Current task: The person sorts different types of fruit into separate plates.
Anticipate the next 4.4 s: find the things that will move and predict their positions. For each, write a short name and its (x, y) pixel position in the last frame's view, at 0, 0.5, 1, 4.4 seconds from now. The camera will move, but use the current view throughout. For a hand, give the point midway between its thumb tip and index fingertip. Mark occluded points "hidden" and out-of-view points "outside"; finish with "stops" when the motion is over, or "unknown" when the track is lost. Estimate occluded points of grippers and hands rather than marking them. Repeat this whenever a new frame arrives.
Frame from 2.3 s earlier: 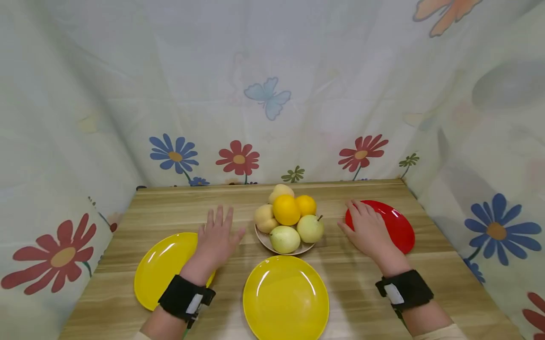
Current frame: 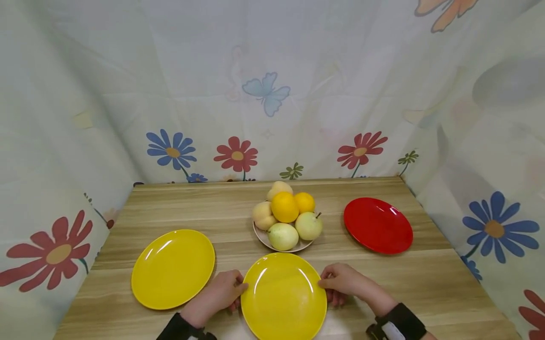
yellow plate: (173, 269) (173, 269) (173, 269) (191, 292)
left hand: (252, 285) (212, 261) (183, 256) (162, 307)
right hand: (322, 281) (299, 263) (261, 257) (236, 268)

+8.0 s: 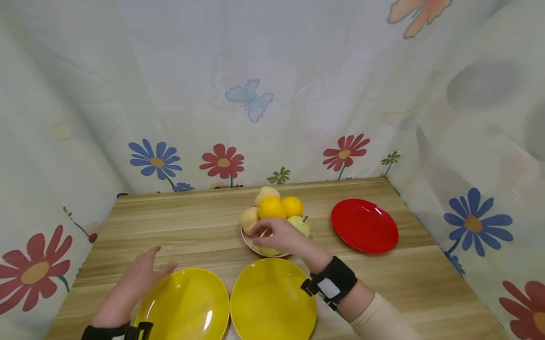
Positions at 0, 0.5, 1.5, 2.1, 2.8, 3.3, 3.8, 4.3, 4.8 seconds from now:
left hand: (178, 252) (224, 220) (276, 194) (304, 193) (343, 204) (343, 226) (354, 237) (349, 241) (343, 251)
right hand: (257, 237) (316, 203) (395, 219) (399, 229) (400, 233) (397, 233) (397, 235) (396, 236) (394, 240)

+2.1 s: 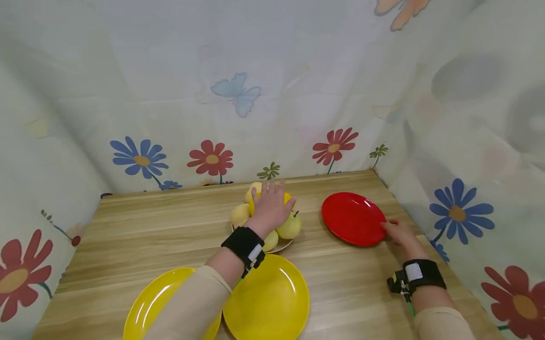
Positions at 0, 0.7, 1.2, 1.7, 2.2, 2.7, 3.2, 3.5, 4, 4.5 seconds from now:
red plate: (354, 219) (355, 219) (355, 219) (355, 219) (354, 221) (354, 225) (354, 230) (353, 236) (350, 244) (347, 254)
left hand: (294, 189) (333, 199) (333, 221) (344, 230) (340, 235) (334, 245) (331, 252) (329, 257) (323, 269) (320, 282)
right hand: (387, 221) (388, 225) (385, 225) (385, 227) (385, 229) (383, 232) (384, 238) (384, 243) (382, 250) (380, 258)

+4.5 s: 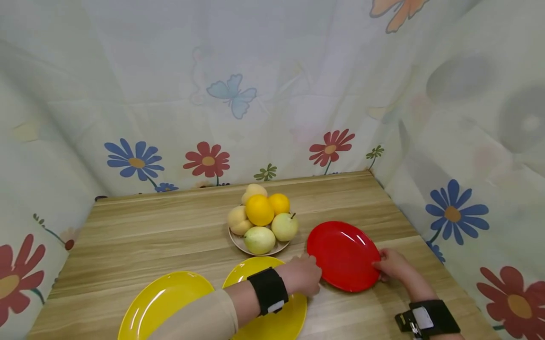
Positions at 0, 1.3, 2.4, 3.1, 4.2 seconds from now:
red plate: (344, 256) (342, 272) (344, 284) stops
left hand: (317, 284) (323, 307) (323, 321) (322, 326) (318, 311)
right hand: (377, 259) (375, 269) (378, 283) (378, 289) (374, 284)

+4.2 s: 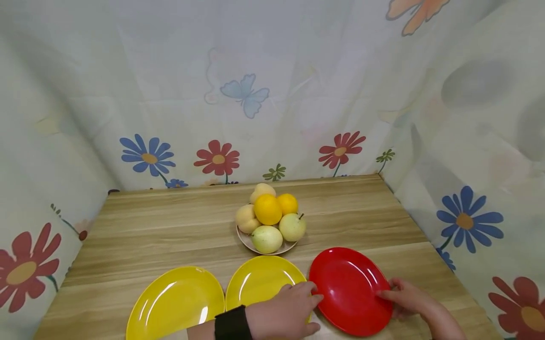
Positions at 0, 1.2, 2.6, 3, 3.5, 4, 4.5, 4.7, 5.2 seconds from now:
left hand: (324, 312) (153, 265) (146, 299) stops
right hand: (381, 289) (374, 251) (324, 206) (296, 193) (275, 193) (261, 197) (259, 202) stops

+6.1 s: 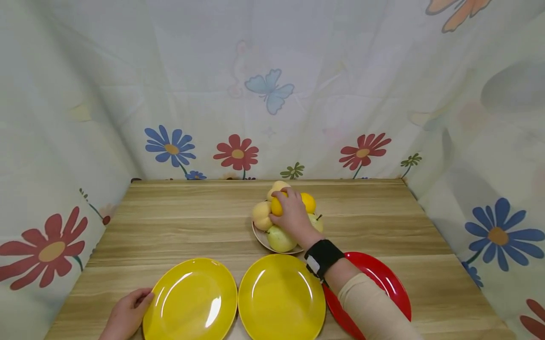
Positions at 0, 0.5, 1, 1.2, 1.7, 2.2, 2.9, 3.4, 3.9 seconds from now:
orange: (284, 206) (284, 206) (284, 205) (283, 205) (283, 205) (277, 201) (255, 207) (237, 216) (222, 227)
right hand: (275, 204) (275, 204) (275, 204) (275, 204) (274, 204) (269, 201) (247, 208) (231, 218) (216, 230)

